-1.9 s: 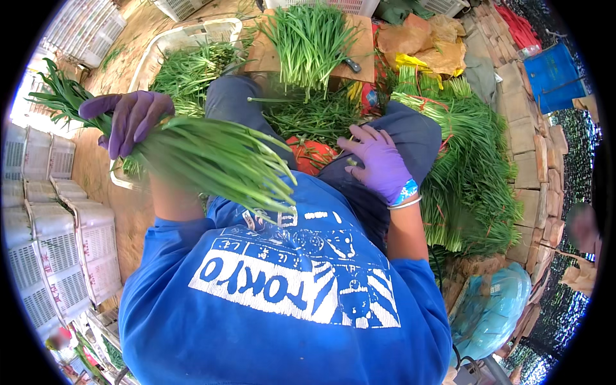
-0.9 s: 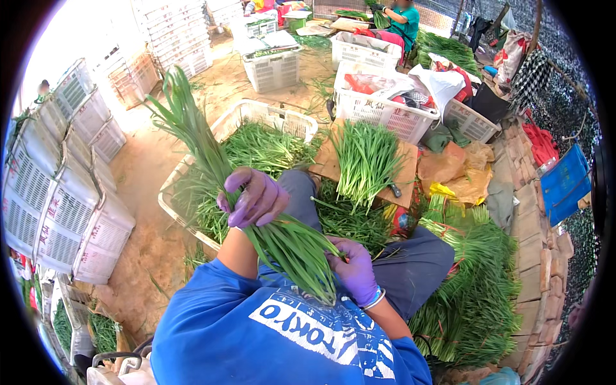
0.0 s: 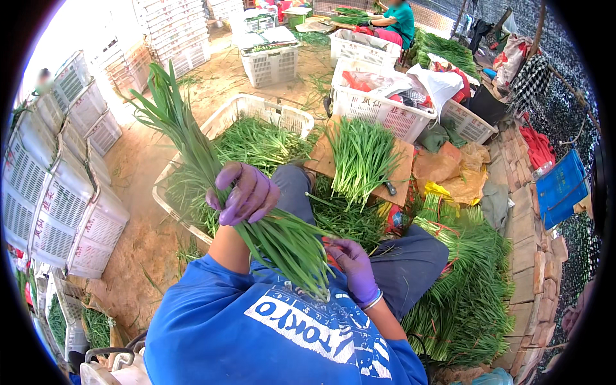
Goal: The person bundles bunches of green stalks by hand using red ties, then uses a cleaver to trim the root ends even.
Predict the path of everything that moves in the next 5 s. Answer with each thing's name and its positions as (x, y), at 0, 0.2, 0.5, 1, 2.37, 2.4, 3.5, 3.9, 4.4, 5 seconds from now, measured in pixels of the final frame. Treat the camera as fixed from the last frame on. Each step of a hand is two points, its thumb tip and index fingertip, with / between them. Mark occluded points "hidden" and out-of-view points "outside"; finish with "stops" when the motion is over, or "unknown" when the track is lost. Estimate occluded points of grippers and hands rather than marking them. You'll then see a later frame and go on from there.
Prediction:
small bunch of green stalks: (229, 193) (231, 192) (233, 191) (233, 191) (229, 195) (229, 195) (228, 193) (228, 194) (229, 195) (239, 184)
left hand: (213, 208)/(214, 185) (215, 207)/(218, 185) (216, 209)/(218, 187) (216, 207)/(221, 185) (212, 212)/(218, 194) (212, 212)/(217, 195) (214, 211)/(223, 191) (214, 211)/(224, 191) (214, 212)/(223, 192) (227, 191)/(248, 147)
right hand: (332, 256)/(331, 239) (326, 254)/(325, 232) (323, 249)/(309, 242) (322, 268)/(313, 261) (336, 275)/(335, 272) (337, 275)/(336, 272) (340, 274)/(336, 268) (339, 274)/(336, 266) (343, 271)/(340, 267) (331, 269)/(331, 218)

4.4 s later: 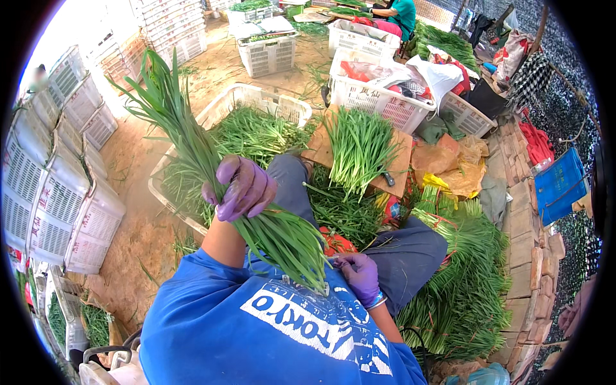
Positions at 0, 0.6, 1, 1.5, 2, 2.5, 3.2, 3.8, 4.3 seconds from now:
small bunch of green stalks: (223, 186) (234, 175) (326, 146) (328, 155) (364, 194) (382, 234) (391, 235) (395, 239) (390, 238)
left hand: (208, 204)/(217, 183) (221, 182)/(243, 135) (335, 109)/(335, 98) (336, 119)/(346, 109) (286, 116)/(326, 112) (344, 182)/(362, 152) (359, 192)/(373, 148) (360, 192)/(373, 154) (366, 179)/(372, 179)
right hand: (342, 263)/(338, 259) (329, 261)/(330, 209) (340, 211)/(309, 203) (317, 232)/(304, 222) (368, 282)/(362, 273) (373, 323)/(372, 307) stops

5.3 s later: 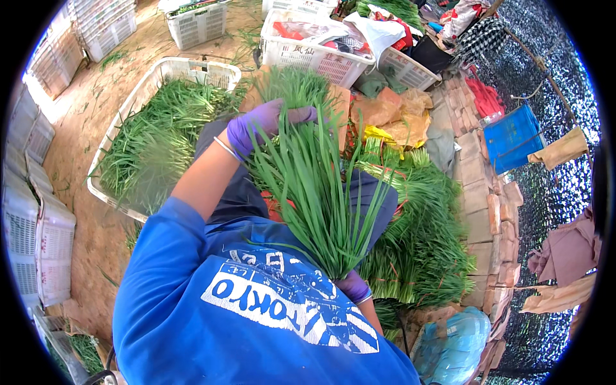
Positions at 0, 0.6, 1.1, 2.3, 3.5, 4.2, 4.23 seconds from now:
small bunch of green stalks: (318, 197) (314, 197) (310, 211) (363, 231) (353, 224) (356, 228) (356, 228)
left hand: (313, 109)/(325, 115) (337, 84)/(350, 90) (385, 157)/(389, 169) (260, 153)/(272, 160) (309, 180)/(311, 185) (265, 169)/(265, 153) (267, 186)/(267, 171)
right hand: (325, 283)/(324, 264) (324, 282)/(321, 266) (321, 281)/(321, 274) (420, 273)/(421, 259) (415, 265)/(416, 253) (406, 268)/(415, 254) (406, 268)/(415, 254)

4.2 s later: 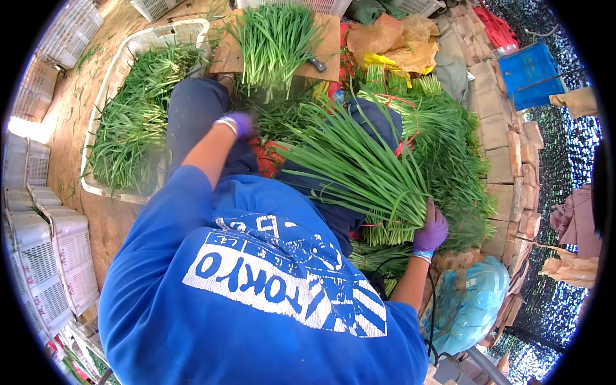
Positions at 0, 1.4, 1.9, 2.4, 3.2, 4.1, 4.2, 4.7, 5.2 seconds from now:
small bunch of green stalks: (361, 167) (277, 39) (275, 35) (275, 35) (275, 35) hidden hidden hidden hidden
large bunch of green stalks: (274, 45) (274, 45) (274, 45) (274, 45) (274, 45) (282, 39) (278, 44) (287, 36) (283, 39)
left hand: (256, 132)/(255, 116) (253, 43)/(246, 47) (276, 66)/(249, 45) (275, 66)/(249, 45) (280, 60)/(243, 47) (278, 61)/(270, 52) (276, 61)/(266, 52) (280, 63)/(248, 53) (281, 62)/(248, 48)
right hand: (421, 213)/(430, 197) (274, 79)/(280, 81) (290, 82)/(290, 84) (295, 73)/(286, 73) (310, 60)/(307, 67) (280, 48)/(282, 52) (277, 52)/(278, 57) (281, 47)/(312, 54) (454, 128)/(457, 129)

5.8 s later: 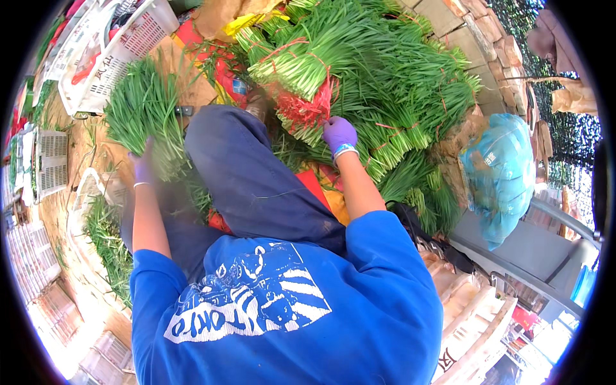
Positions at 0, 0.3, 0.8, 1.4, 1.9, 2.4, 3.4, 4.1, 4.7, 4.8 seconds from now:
red tie: hidden hidden hidden hidden hidden hidden hidden (235, 165) (157, 191) (183, 163)
left hand: (149, 139)/(131, 151) (160, 161)/(136, 161) (170, 176)/(146, 175) (173, 176)/(153, 173) (175, 179)/(154, 174) (178, 181)/(156, 175) (184, 182)/(171, 177) (204, 215)/(215, 202) (183, 193)/(192, 188) (175, 177)/(183, 175)
right hand: (321, 120)/(323, 129) (294, 159)/(283, 162) (324, 116)/(327, 120) (326, 128)/(319, 136) (313, 127)/(324, 127) (298, 126)/(295, 133) (280, 165)/(276, 167) (200, 217)/(198, 220) (195, 183)/(171, 168) (189, 176)/(160, 161)

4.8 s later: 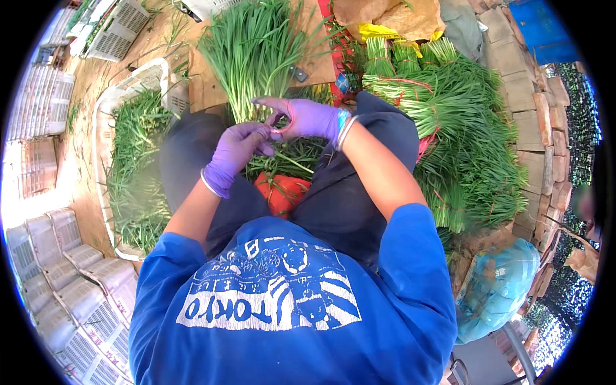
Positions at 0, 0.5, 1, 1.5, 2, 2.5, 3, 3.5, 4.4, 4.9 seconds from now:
red tie: (281, 123) (301, 44) (250, 73) (265, 72) (285, 73) (311, 75) (278, 124) (271, 140) hidden hidden
left hand: (264, 131)/(272, 133) (262, 69)/(266, 66) (264, 102)/(262, 103) (268, 109)/(262, 112) (280, 203)/(287, 196) (287, 141)/(301, 142) (237, 129)/(247, 125) (235, 142)/(235, 141) (217, 86)/(215, 89) (218, 92)/(220, 94)
right hand: (279, 140)/(257, 104) (307, 49)/(299, 45) (255, 70)/(248, 51) unknown

